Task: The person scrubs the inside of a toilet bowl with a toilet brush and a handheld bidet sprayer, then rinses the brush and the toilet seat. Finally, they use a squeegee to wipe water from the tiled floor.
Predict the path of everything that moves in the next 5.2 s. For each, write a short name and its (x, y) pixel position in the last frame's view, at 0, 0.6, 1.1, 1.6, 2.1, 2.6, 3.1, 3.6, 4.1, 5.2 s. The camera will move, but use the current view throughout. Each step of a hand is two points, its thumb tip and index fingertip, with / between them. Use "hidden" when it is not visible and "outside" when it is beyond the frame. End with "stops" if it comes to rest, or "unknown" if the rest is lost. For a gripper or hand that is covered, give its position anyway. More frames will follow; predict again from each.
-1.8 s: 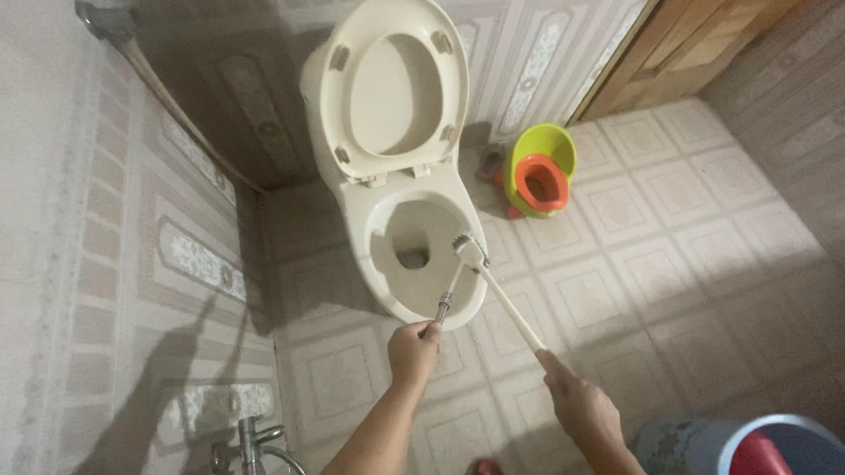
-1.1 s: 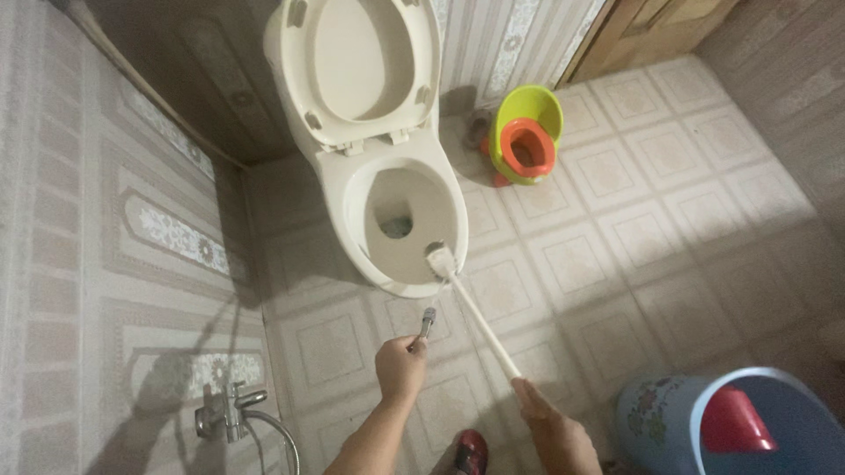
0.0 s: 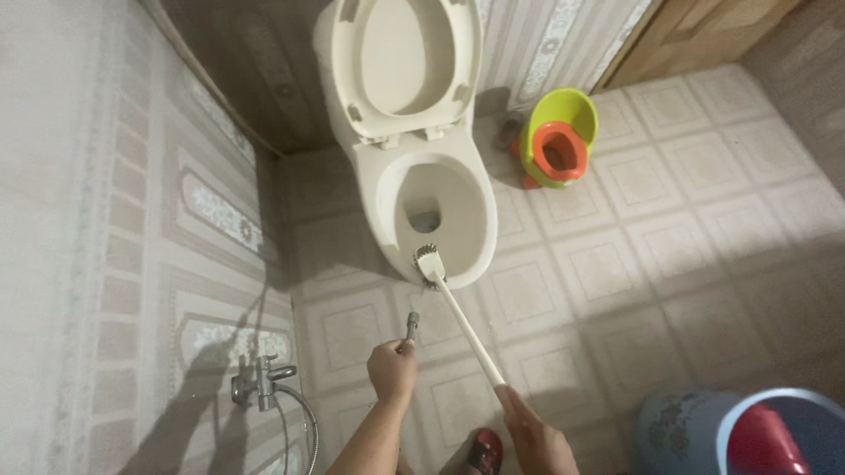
white long-handled toilet brush: (473, 338) (447, 322) (406, 263) (427, 241) (416, 231) (404, 221) (402, 198) (450, 157) (513, 153) (510, 204)
chrome handheld bidet sprayer: (411, 330) (378, 308) (353, 279) (339, 242) (317, 206) (297, 186) (278, 164) (249, 94) (287, 82) (377, 214)
left hand: (409, 339)/(408, 347) (380, 320)/(381, 325) (353, 288)/(357, 302) (338, 247)/(342, 264) (317, 218)/(325, 235) (296, 204)/(308, 216) (277, 181)/(285, 185) (238, 112)/(242, 121) (272, 95)/(271, 105) (374, 227)/(382, 242)
right hand: (525, 420)/(511, 395) (481, 418)/(493, 372) (443, 315)/(446, 296) (466, 312)/(467, 296) (454, 299)/(459, 279) (442, 288)/(442, 271) (446, 274)/(436, 248) (504, 260)/(509, 225) (571, 257)/(579, 222) (539, 264)/(531, 235)

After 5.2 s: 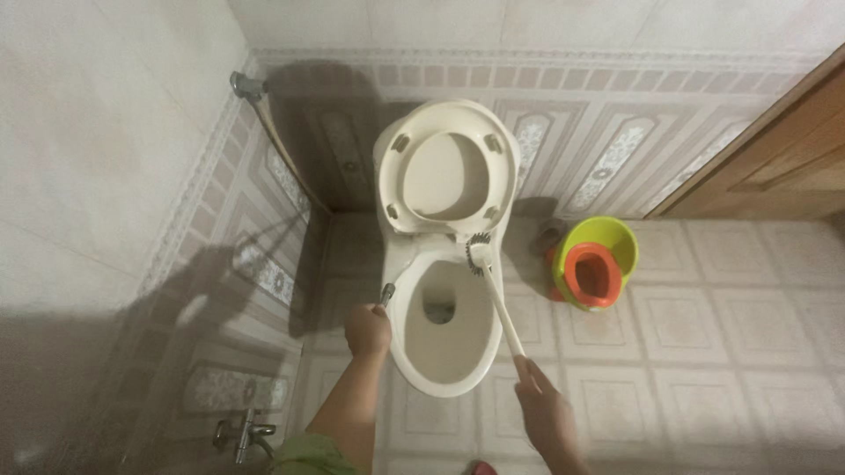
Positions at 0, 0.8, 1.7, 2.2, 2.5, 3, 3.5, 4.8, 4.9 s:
white long-handled toilet brush: (506, 321) (417, 396) (438, 404) (457, 372) (472, 332) (432, 314) (455, 294) (445, 346) (457, 350)
chrome handheld bidet sprayer: (385, 297) (368, 378) (394, 386) (400, 362) (404, 349) (393, 335) (395, 328) (397, 305) (405, 306)
left hand: (379, 308)/(383, 322) (364, 379)/(365, 382) (386, 390)/(388, 402) (392, 372)/(396, 366) (393, 361)/(396, 357) (389, 345)/(394, 347) (390, 337)/(393, 334) (391, 319)/(392, 310) (396, 319)/(399, 305)
right hand: (519, 387)/(518, 357) (437, 444)/(439, 433) (465, 438)/(465, 438) (479, 405)/(481, 398) (485, 361)/(489, 360) (453, 338)/(454, 332) (472, 314)/(470, 310) (459, 395)/(470, 390) (470, 410)/(472, 396)

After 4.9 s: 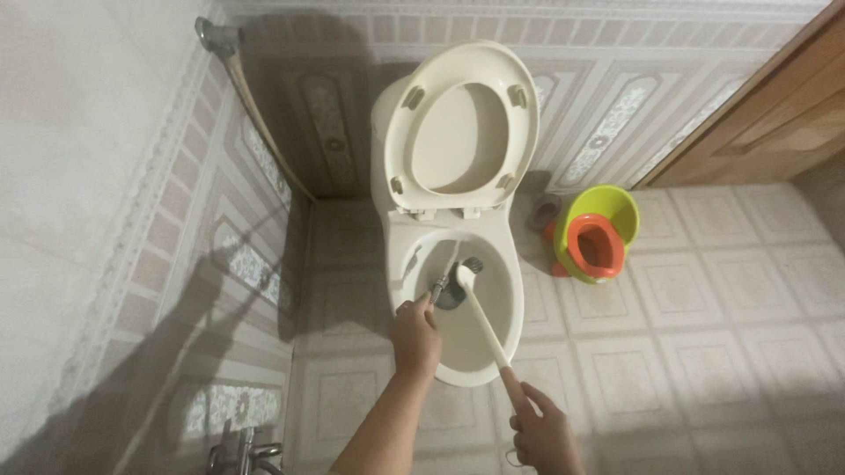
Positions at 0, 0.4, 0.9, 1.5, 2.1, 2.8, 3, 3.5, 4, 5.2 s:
white long-handled toilet brush: (491, 338) (509, 345) (513, 344) (520, 296) (511, 307) (521, 312) (504, 314) (430, 340) (466, 414) (598, 403)
chrome handheld bidet sprayer: (434, 293) (434, 285) (452, 273) (431, 224) (383, 253) (405, 257) (388, 279) (371, 362) (402, 397) (533, 365)
left hand: (426, 309)/(427, 293) (428, 304)/(426, 290) (442, 296)/(443, 278) (421, 264)/(421, 231) (383, 282)/(378, 262) (399, 279)/(400, 257) (387, 294)/(392, 292) (364, 373)/(363, 363) (395, 409)/(395, 400) (536, 380)/(526, 369)
right hand: (518, 404)/(513, 387) (538, 425)/(537, 403) (538, 420)/(541, 407) (543, 387)/(540, 346) (535, 413)/(524, 362) (530, 407)/(534, 380) (526, 400)/(519, 382) (451, 407)/(450, 375) outside (628, 474)/(599, 458)

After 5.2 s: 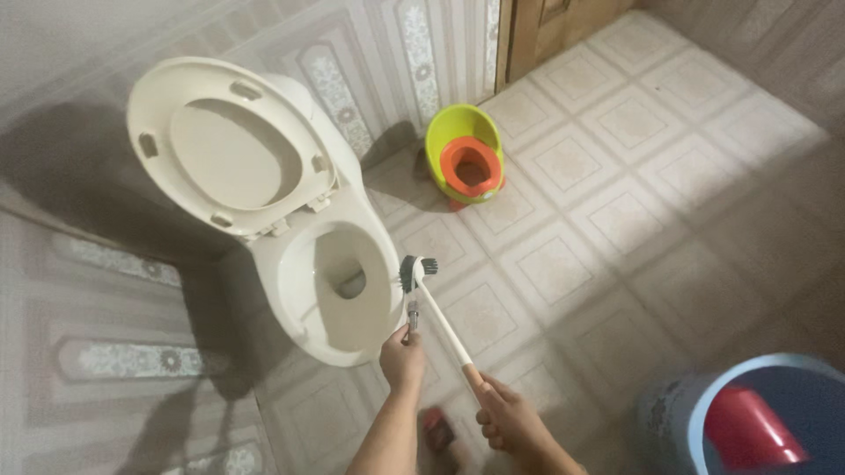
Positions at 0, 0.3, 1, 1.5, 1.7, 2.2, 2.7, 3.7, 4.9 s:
white long-handled toilet brush: (449, 332) (456, 306) (439, 292) (444, 312) (426, 286) (436, 305) (448, 275) (411, 242) (421, 277)
chrome handheld bidet sprayer: (411, 321) (418, 321) (418, 297) (418, 300) (418, 298) (418, 305) (428, 297) (411, 291) (419, 299)
left hand: (415, 333)/(410, 326) (420, 333)/(423, 340) (424, 304)/(422, 309) (422, 303)/(427, 309) (422, 302)/(426, 306) (421, 308)/(422, 312) (432, 304)/(430, 310) (423, 299)/(410, 297) (432, 301)/(435, 310)
right hand: (481, 382)/(471, 376) (482, 337)/(476, 344) (462, 312)/(459, 313) (467, 339)/(463, 332) (446, 317)/(443, 307) (459, 314)/(454, 342) (483, 313)/(475, 292) (426, 251)/(428, 258) (444, 289)/(444, 296)

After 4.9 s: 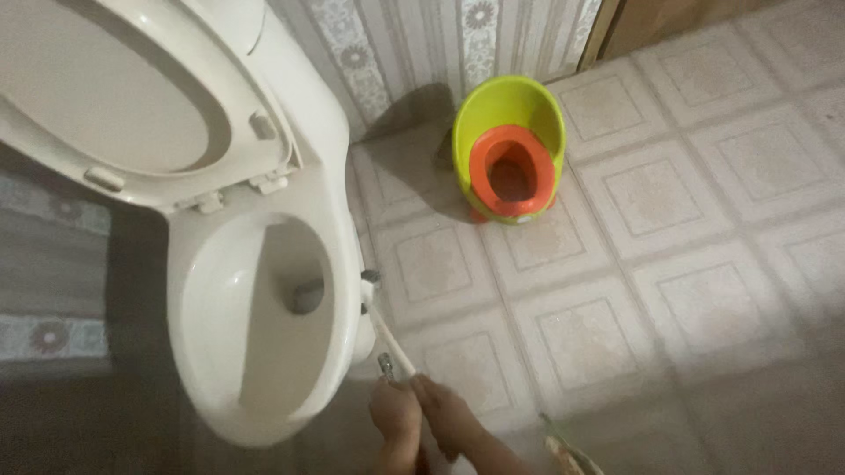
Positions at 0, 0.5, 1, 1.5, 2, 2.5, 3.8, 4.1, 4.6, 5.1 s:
white long-handled toilet brush: (395, 346) (394, 395) outside (291, 454) (273, 409) (283, 391) (259, 340) (265, 297) (292, 279) (297, 325)
chrome handheld bidet sprayer: (387, 367) (369, 447) outside (226, 462) (211, 422) (195, 381) (190, 362) (174, 344) (211, 341) (212, 374)
left hand: (402, 378)/(405, 388) (369, 460)/(371, 473) outside (221, 474)/outside (204, 436)/(219, 435) (190, 390)/(201, 384) (184, 374)/(194, 361) (168, 357)/(182, 345) (206, 354)/(218, 350) (205, 389)/(215, 381)
right hand: (417, 381)/(420, 379) outside/(411, 429) outside outside (263, 453)/(288, 447) (278, 436)/(303, 417) (256, 364)/(281, 352) (263, 332)/(284, 323) (296, 310)/(312, 307) (314, 406)/(309, 379)

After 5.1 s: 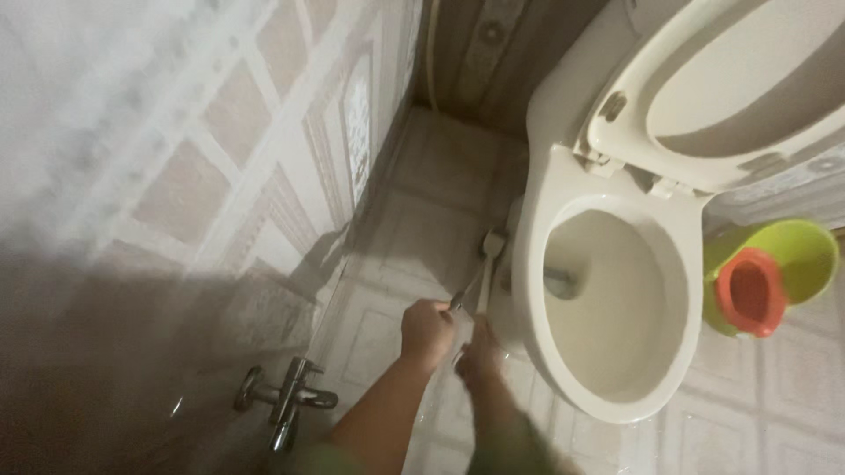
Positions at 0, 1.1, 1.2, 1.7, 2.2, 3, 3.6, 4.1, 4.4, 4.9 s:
white long-handled toilet brush: (483, 293) (510, 457) (499, 452) outside outside (670, 322) (648, 287) (679, 273) (650, 323) (653, 276)
chrome handheld bidet sprayer: (456, 302) (455, 418) (458, 409) (503, 442) (678, 419) (617, 349) (602, 303) (603, 309) (620, 304) (654, 263)
left hand: (446, 312)/(447, 308) (447, 423)/(450, 420) (447, 419)/(450, 417) (490, 445)/(492, 437) (673, 447)/(648, 414) (617, 363)/(596, 340) (597, 311)/(583, 300) (604, 312)/(589, 312) (623, 311)/(607, 304) (657, 267)/(634, 259)
right hand: (458, 373)/(468, 347) outside outside outside outside (681, 332)/(684, 341) (687, 309)/(676, 306) (716, 307)/(710, 308) (685, 356)/(680, 376) (682, 321)/(669, 318)

